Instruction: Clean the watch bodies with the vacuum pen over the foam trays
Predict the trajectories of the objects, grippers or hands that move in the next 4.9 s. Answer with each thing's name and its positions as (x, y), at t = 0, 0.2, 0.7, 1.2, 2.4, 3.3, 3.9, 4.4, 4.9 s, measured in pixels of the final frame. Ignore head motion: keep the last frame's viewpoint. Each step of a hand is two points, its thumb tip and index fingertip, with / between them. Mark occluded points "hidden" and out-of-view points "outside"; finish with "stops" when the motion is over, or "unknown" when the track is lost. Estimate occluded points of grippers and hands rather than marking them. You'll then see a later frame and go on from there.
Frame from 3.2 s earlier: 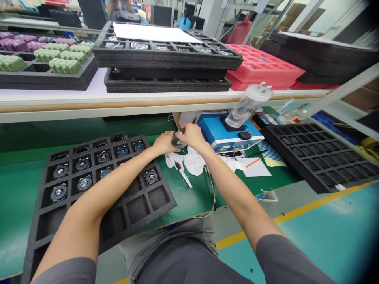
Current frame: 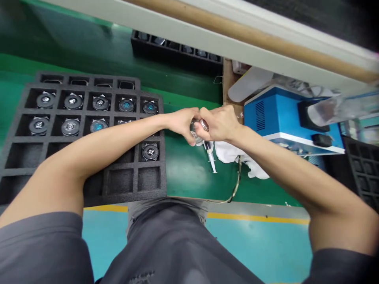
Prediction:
glass dispenser jar: (197, 133) (195, 139) (193, 134) (194, 131) (191, 126) stops
metal dispenser pump lid: (202, 125) (199, 132) (197, 129) (198, 123) (196, 115) stops
white plastic bottle: (249, 84) (249, 84) (249, 84) (249, 84) (232, 101) (254, 134) (248, 135) (247, 131) (240, 132)
small white bottle cap: hidden hidden hidden hidden (243, 82) (274, 120) (271, 120) (193, 154) (187, 157)
left hand: (194, 145)/(202, 133) (190, 149)/(198, 139) (186, 142)/(196, 133) (185, 139)/(196, 126) (222, 95)/(232, 73) (275, 129)/(270, 122) (274, 127)/(258, 118) (191, 153)/(192, 151) (196, 124)/(204, 111)
right hand: (196, 125)/(200, 118) (193, 136)/(196, 128) (198, 136)/(194, 128) (202, 131)/(189, 123) (219, 112)/(242, 91) (234, 142)/(258, 124) (228, 142)/(254, 122) (229, 143)/(252, 122) (227, 144)/(244, 121)

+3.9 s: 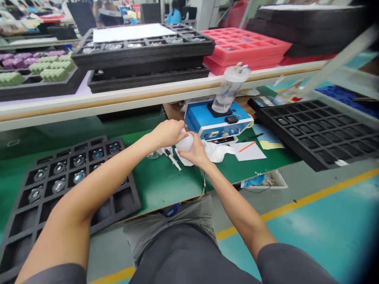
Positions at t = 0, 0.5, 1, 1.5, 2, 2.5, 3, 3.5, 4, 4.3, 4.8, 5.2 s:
white plastic bottle: (185, 142) (182, 141) (180, 143) (170, 146) (166, 146) stops
small white bottle cap: (183, 130) (158, 170) (156, 175) stops
left hand: (187, 133)/(181, 131) (157, 171)/(159, 169) (150, 150)/(153, 140) (149, 140)/(145, 140) (148, 141)/(147, 139) (148, 141)/(148, 139) stops
right hand: (179, 152)/(186, 133) (179, 152)/(185, 133) (179, 153)/(181, 135) (173, 156)/(170, 138) (173, 154)/(168, 139) (173, 153)/(167, 138) stops

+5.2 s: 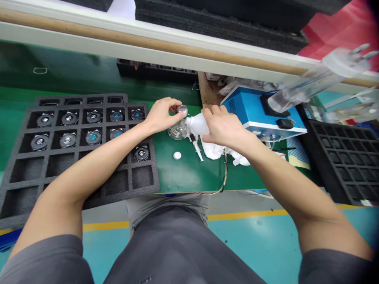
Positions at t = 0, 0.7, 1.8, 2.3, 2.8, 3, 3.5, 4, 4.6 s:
metal dispenser pump lid: (182, 110) (183, 110) (183, 111) (183, 111) (184, 111) (183, 113) (183, 120) stops
white plastic bottle: (200, 125) (200, 125) (200, 124) (200, 124) (198, 127) (203, 125) (224, 98) stops
left hand: (184, 115)/(183, 111) (184, 115)/(184, 110) (184, 116)/(185, 110) (184, 116)/(185, 110) (184, 116)/(184, 110) (184, 118)/(184, 113) (180, 125)/(186, 118) (178, 127)/(188, 113) (175, 136)/(176, 107)
right hand: (205, 135)/(204, 115) (206, 136)/(204, 114) (200, 136)/(203, 114) (200, 136)/(203, 113) (202, 139)/(200, 118) (200, 137)/(204, 116) (217, 97)/(235, 87) (212, 115)/(221, 108) (181, 128)/(177, 126)

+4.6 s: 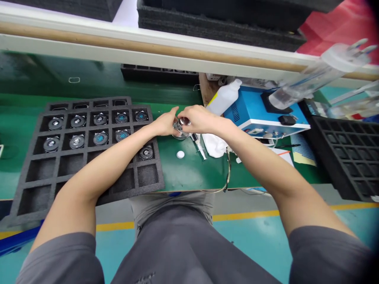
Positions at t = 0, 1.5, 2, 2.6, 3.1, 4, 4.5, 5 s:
white plastic bottle: (223, 99) (223, 99) (226, 94) (230, 101) (232, 101) (228, 103) (230, 94) (226, 88)
small white bottle cap: (181, 155) (181, 155) (245, 81) (243, 89) (244, 90) (242, 92) (246, 82) hidden
left hand: (178, 136)/(179, 108) (177, 139)/(189, 110) (230, 107)/(227, 86) (227, 116)/(229, 92) (226, 117)/(230, 94) (226, 118)/(229, 95) (230, 109)/(226, 88) (208, 96)/(209, 86)
right hand: (184, 128)/(180, 125) (183, 158)/(181, 144) (248, 83)/(249, 75) (237, 91)/(244, 87) (239, 96)/(245, 88) (238, 96)/(237, 91) (245, 82)/(249, 80) (219, 130)/(216, 121)

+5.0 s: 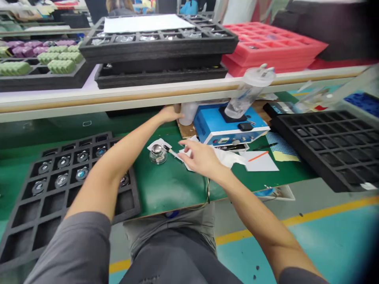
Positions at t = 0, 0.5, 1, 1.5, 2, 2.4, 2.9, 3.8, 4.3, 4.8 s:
glass dispenser jar: (158, 155) (157, 159) (158, 162) stops
metal dispenser pump lid: (157, 148) (156, 153) stops
left hand: (175, 122)/(175, 114) (157, 167)/(160, 154) (159, 168)/(161, 158) (159, 169)/(164, 158) stops
right hand: (181, 152)/(181, 144) (157, 159)/(157, 153) (158, 162)/(156, 155) (163, 160)/(159, 159) (159, 161)/(163, 153) (161, 161)/(160, 156) (163, 162)/(159, 158) (159, 162)/(165, 154) (160, 161)/(161, 153) (160, 160)/(164, 155)

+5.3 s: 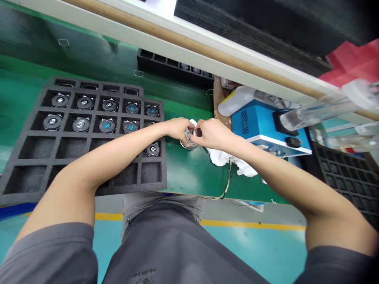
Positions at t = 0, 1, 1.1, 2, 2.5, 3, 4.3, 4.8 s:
glass dispenser jar: (189, 140) (187, 138) (187, 137) (215, 115) (224, 121) (226, 117) stops
metal dispenser pump lid: (197, 132) (195, 130) (196, 129) (229, 103) (236, 113) (239, 109) stops
black foam watch tray: (91, 142) (91, 142) (91, 142) (91, 142) (102, 142) (97, 147) (111, 121) (153, 114)
black round watch body: (152, 149) (152, 149) (152, 149) (152, 149) (152, 149) (150, 150) (143, 109) (214, 128)
left hand: (187, 147)/(192, 136) (189, 144)/(192, 135) (190, 144)/(191, 133) (196, 128)/(199, 98) (61, 150)/(37, 130) (0, 157)/(29, 140) (157, 121)/(150, 109) (230, 133)/(219, 125)
right hand: (194, 136)/(200, 133) (192, 134)/(197, 131) (193, 134)/(197, 131) (224, 108)/(230, 108) (231, 112)/(241, 114) (160, 149)/(159, 139) (162, 141)/(159, 134) (226, 155)/(226, 146)

